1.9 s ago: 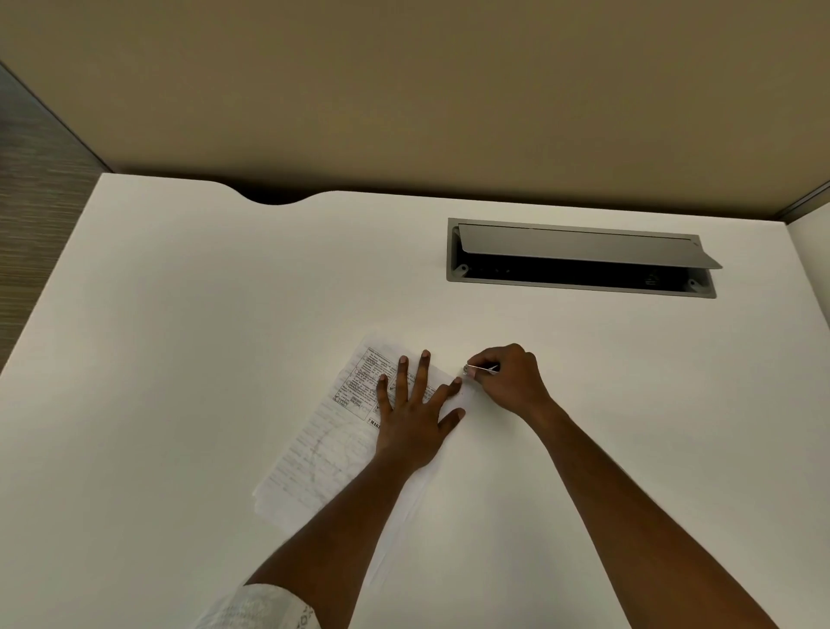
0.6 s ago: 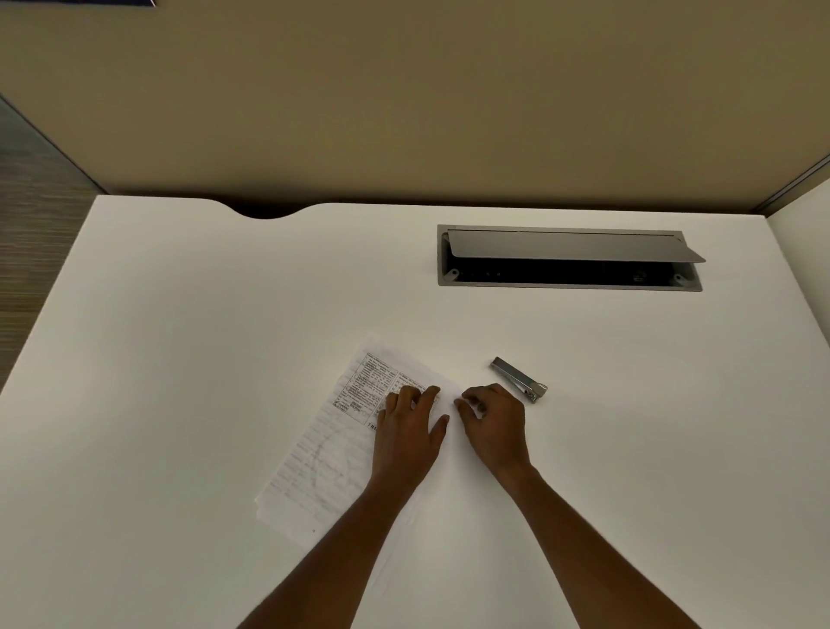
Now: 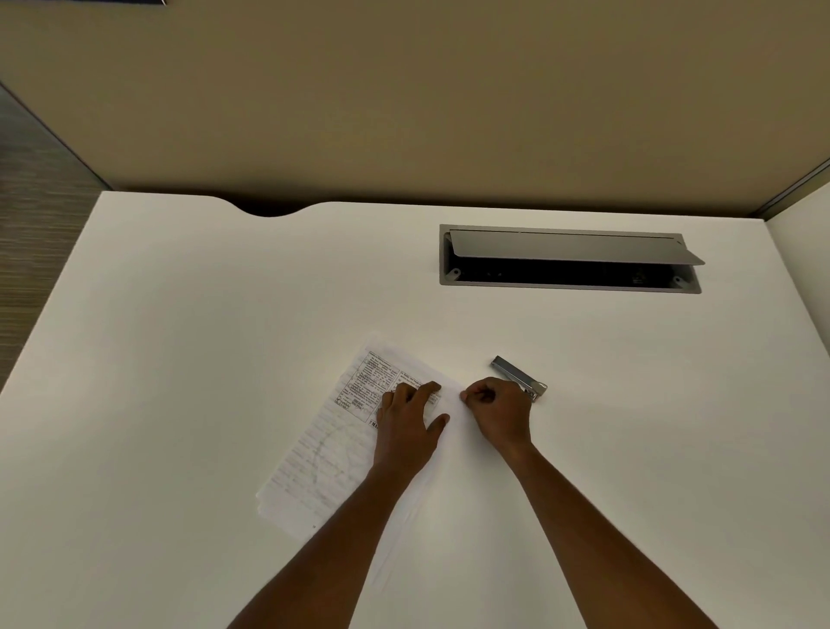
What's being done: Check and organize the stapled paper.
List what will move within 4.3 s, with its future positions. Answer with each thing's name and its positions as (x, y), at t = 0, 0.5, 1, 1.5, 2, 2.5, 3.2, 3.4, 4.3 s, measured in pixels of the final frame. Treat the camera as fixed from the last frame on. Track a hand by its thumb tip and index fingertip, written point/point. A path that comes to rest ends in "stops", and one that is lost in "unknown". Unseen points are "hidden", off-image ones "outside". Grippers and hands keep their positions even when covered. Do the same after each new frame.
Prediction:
stack of printed white papers: (364, 457) (364, 457) (363, 452) (362, 444) (419, 367) (301, 491) hidden hidden hidden
left hand: (445, 415)/(433, 385) (446, 414)/(433, 384) (467, 427)/(436, 388) (449, 396)/(450, 379) (392, 353)/(392, 331) (226, 288)/(281, 255) unknown
right hand: (466, 393)/(468, 394) (478, 401)/(476, 388) (467, 397)/(471, 391) (457, 379)/(461, 370) (458, 352)/(466, 324) (380, 283)/(373, 269) unknown

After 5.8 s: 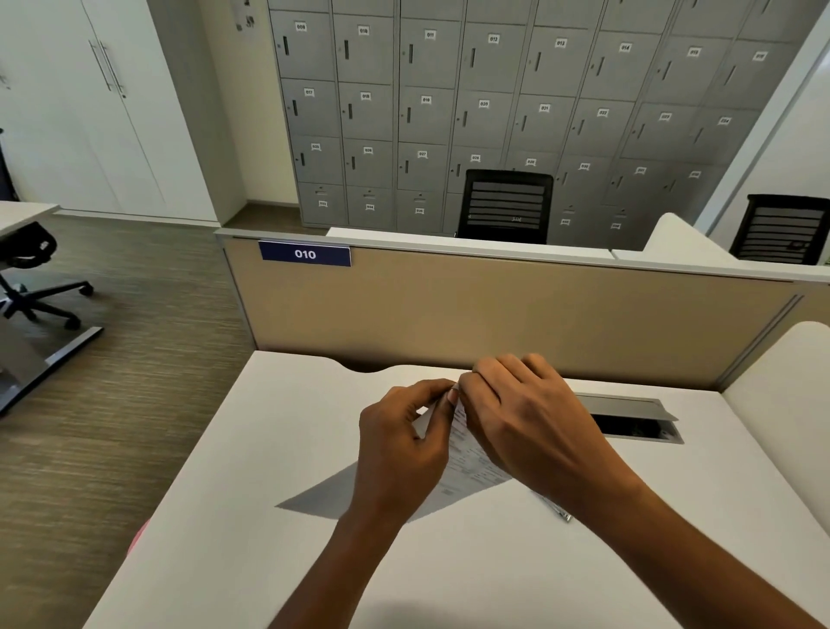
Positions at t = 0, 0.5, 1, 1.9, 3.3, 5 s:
stack of printed white papers: (458, 469) (462, 491) (463, 475) (452, 491) (440, 479) (366, 434)
left hand: (447, 393)/(451, 381) (458, 401)/(461, 382) (456, 398)/(462, 383) (449, 396)/(457, 388) (444, 392)/(445, 378) (371, 440)/(372, 416)
right hand: (468, 393)/(477, 391) (473, 394)/(485, 391) (477, 402)/(480, 386) (468, 408)/(469, 384) (461, 391)/(465, 372) (392, 370)/(395, 375)

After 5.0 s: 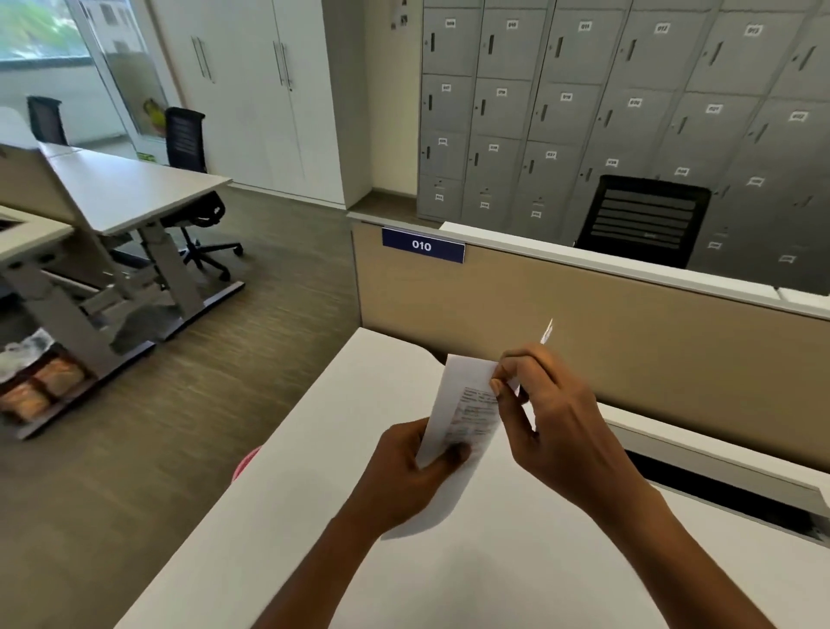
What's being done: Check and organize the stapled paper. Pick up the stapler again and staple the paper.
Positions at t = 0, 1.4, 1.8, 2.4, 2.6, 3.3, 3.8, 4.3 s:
stack of printed white papers: (460, 434) hidden hidden hidden (343, 366) (522, 408) (525, 424) (549, 437)

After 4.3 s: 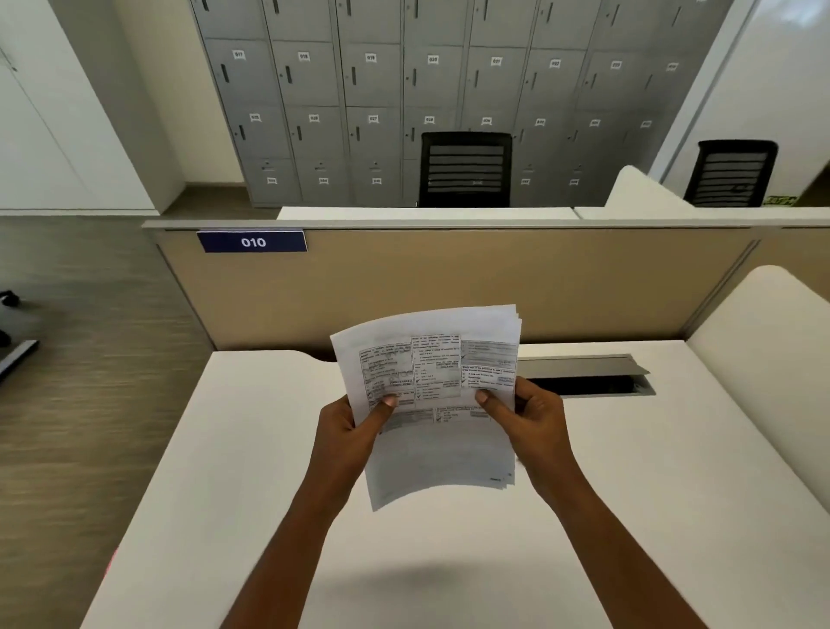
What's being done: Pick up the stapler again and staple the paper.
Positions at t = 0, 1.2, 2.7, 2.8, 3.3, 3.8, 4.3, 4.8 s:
stack of printed white papers: (434, 409) (457, 448) (447, 443) (447, 444) (446, 441) (474, 395) (450, 413) (446, 421)
left hand: (390, 396)/(394, 386) (432, 442)/(429, 425) (413, 444)/(421, 431) (414, 448)/(420, 434) (415, 451)/(415, 436) (404, 447)/(396, 437) (402, 425)/(398, 422) (391, 425)/(388, 420)
right hand: (481, 393)/(479, 370) (484, 451)/(482, 429) (478, 439)/(473, 419) (475, 443)/(471, 423) (470, 443)/(472, 424) (497, 419)/(501, 401) (505, 425)/(509, 408) (498, 420)/(499, 407)

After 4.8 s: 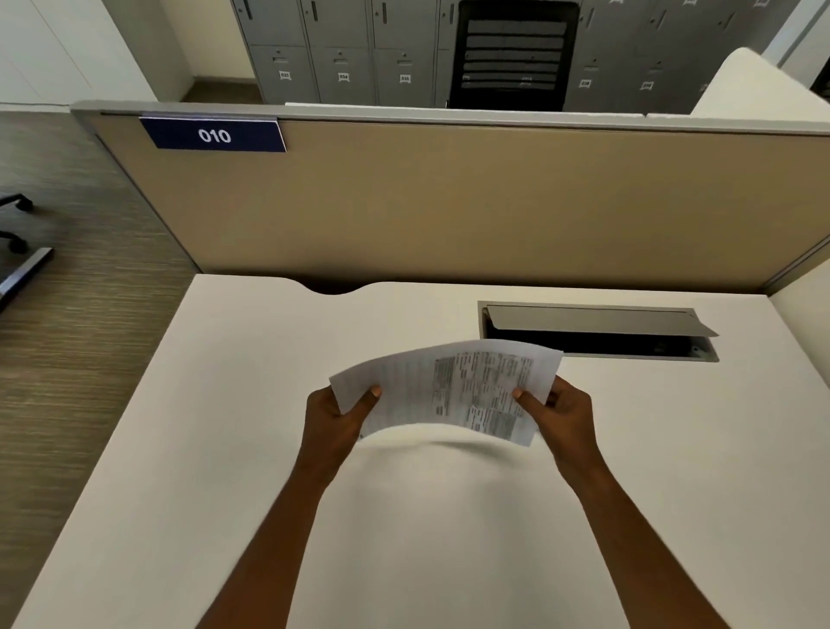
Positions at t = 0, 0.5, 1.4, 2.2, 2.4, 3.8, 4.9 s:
stack of printed white papers: (447, 388) (429, 409) (429, 414) (425, 411) (427, 420) (454, 427) (454, 411)
left hand: (376, 388)/(373, 382) (365, 429)/(354, 392) (367, 428)/(364, 414) (357, 426)/(359, 416) (360, 428)/(361, 424) (400, 399)/(404, 385) (409, 418)/(419, 396)
right hand: (516, 392)/(519, 375) (485, 424)/(486, 412) (489, 426)/(494, 410) (491, 424)/(496, 405) (492, 428)/(496, 415) (519, 400)/(522, 366) (485, 416)/(492, 390)

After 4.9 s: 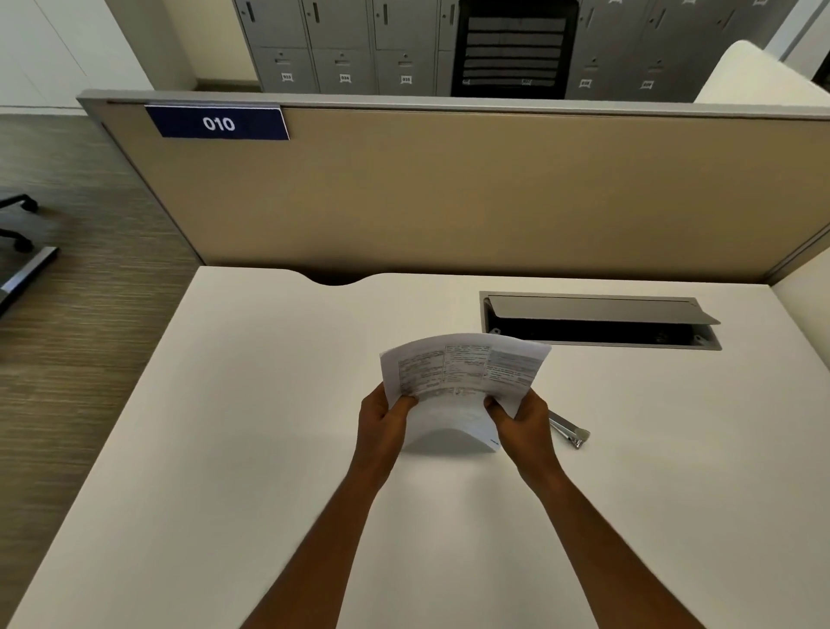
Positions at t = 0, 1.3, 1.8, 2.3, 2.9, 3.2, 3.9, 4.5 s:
stack of printed white papers: (455, 392) (460, 395) (457, 410) (457, 396) (452, 379) (450, 386) (450, 385) (457, 407)
left hand: (411, 398)/(421, 376) (377, 276)/(394, 259) (373, 275)/(399, 263) (373, 282)/(394, 268) (401, 369)/(410, 348) (402, 389)/(408, 366) (398, 392)/(413, 369) (376, 306)/(401, 297)

